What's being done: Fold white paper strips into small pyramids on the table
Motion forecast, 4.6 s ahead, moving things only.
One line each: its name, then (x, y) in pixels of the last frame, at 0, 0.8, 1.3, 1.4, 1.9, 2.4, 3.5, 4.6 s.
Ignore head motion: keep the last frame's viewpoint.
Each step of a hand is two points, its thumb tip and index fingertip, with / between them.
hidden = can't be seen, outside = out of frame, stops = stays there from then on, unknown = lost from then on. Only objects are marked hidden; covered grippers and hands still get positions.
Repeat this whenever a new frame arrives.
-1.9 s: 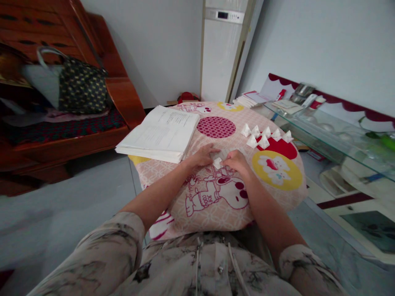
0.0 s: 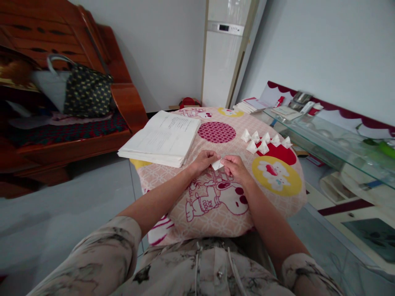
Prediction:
folded white paper strip: (217, 164) (218, 157) (220, 155) (220, 155) (223, 166) (222, 169) (220, 167) (221, 166)
left hand: (223, 156)/(217, 162) (219, 156)/(216, 159) (221, 159)/(218, 159) (219, 159)/(217, 160) (219, 167)/(218, 169) (214, 171)/(219, 171) (216, 165)/(213, 168) (217, 165)/(213, 167)
right hand: (220, 161)/(226, 168) (219, 162)/(224, 167) (223, 159)/(224, 161) (223, 160)/(224, 161) (231, 160)/(227, 159) (224, 173)/(221, 171) (225, 167)/(226, 173) (226, 168)/(228, 172)

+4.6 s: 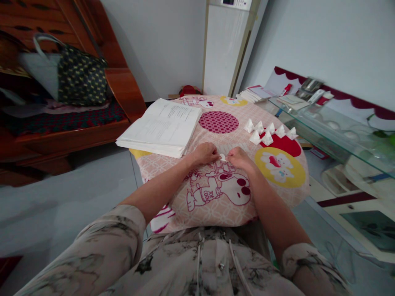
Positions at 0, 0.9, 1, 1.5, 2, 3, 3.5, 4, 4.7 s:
left hand: (219, 156)/(215, 158) (219, 155)/(214, 156) (219, 156)/(214, 156) (219, 156)/(214, 156) (218, 156)/(214, 156) (222, 152)/(222, 153) (222, 152)/(220, 152) (223, 153)/(219, 157) (224, 149)/(222, 154)

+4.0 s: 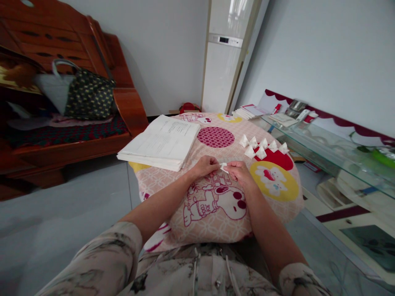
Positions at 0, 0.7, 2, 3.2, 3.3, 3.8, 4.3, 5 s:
left hand: (220, 167)/(217, 170) (221, 163)/(219, 168) (223, 167)/(217, 171) (224, 163)/(215, 169) (224, 162)/(215, 168) (222, 159)/(215, 167) (222, 158)/(218, 167) (216, 170)/(217, 167)

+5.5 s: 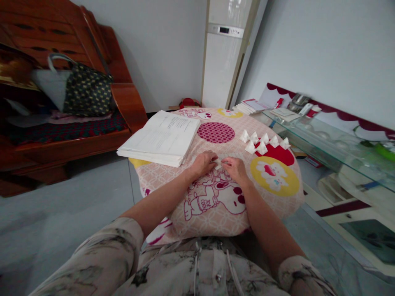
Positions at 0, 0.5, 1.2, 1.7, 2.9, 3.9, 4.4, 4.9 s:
left hand: (214, 164)/(217, 160) (215, 164)/(217, 163) (217, 163)/(218, 162) (212, 161)/(215, 161) (206, 162)/(207, 163) (208, 164)/(207, 163) (212, 156)/(212, 157) (214, 162)/(218, 160)
right hand: (222, 164)/(221, 163) (221, 165)/(220, 165) (221, 162)/(218, 163) (227, 161)/(224, 163) (232, 162)/(228, 161) (231, 163)/(228, 162) (227, 160)/(226, 161) (222, 162)/(219, 161)

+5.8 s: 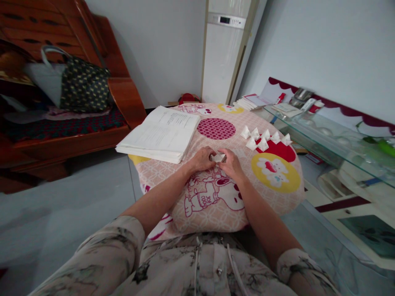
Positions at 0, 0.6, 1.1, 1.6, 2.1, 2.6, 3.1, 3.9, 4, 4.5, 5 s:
left hand: (213, 163)/(216, 157) (214, 164)/(216, 157) (220, 155)/(218, 155) (216, 157)/(217, 159) (215, 157)/(218, 159) (215, 156)/(217, 158) (217, 155)/(219, 157) (219, 160)/(219, 157) (218, 159)/(219, 157) (215, 154)/(218, 150) (212, 149)/(218, 147)
right hand: (220, 163)/(217, 152) (220, 158)/(221, 151) (226, 158)/(221, 146) (223, 157)/(222, 147) (224, 155)/(222, 150) (223, 157)/(220, 153) (224, 157)/(223, 160) (233, 154)/(230, 156) stops

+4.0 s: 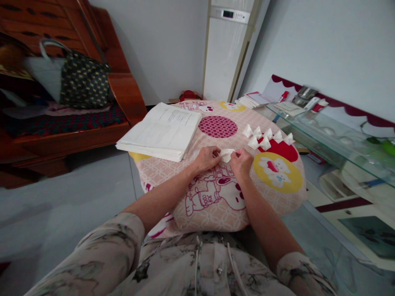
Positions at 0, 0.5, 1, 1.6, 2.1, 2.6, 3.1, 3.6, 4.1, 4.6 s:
left hand: (219, 158)/(221, 156) (216, 153)/(219, 148) (213, 147)/(219, 145) (212, 152)/(219, 142) (214, 150)/(218, 144) (209, 151)/(214, 145) (211, 153)/(215, 147) (210, 155)/(215, 150) (212, 155)/(219, 152) (216, 158)/(219, 157)

